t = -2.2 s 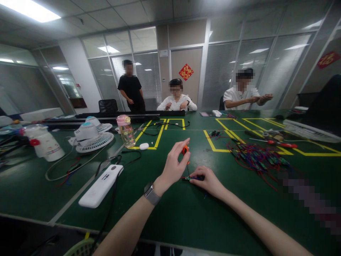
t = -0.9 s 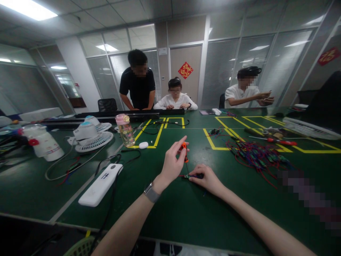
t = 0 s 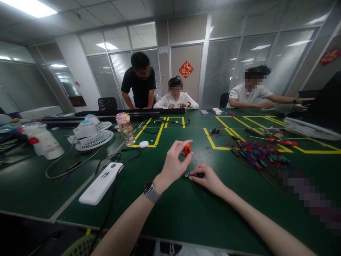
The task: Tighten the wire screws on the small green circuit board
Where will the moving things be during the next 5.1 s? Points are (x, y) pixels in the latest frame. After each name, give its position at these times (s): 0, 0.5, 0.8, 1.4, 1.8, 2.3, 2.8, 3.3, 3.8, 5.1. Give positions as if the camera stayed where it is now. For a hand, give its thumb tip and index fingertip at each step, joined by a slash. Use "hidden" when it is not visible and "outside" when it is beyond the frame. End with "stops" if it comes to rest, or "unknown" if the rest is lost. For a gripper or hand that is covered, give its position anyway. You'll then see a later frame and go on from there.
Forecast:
left hand: (191, 153)/(193, 142) (189, 152)/(191, 140) (189, 154)/(193, 139) (189, 154)/(193, 140) (190, 154)/(192, 143) (187, 150)/(190, 138) stops

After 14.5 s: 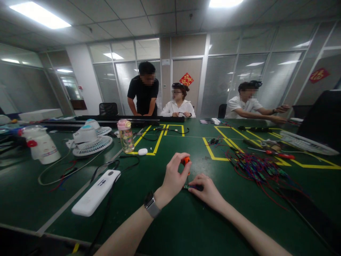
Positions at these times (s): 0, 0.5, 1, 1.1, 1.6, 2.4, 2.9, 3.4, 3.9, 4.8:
left hand: (188, 163)/(189, 156) (189, 163)/(191, 152) (185, 160)/(189, 150) (186, 161)/(189, 152) (187, 160)/(190, 153) (184, 158)/(189, 148) (188, 161)/(190, 151) (187, 160)/(188, 151) (185, 160)/(188, 147) (187, 161)/(189, 150)

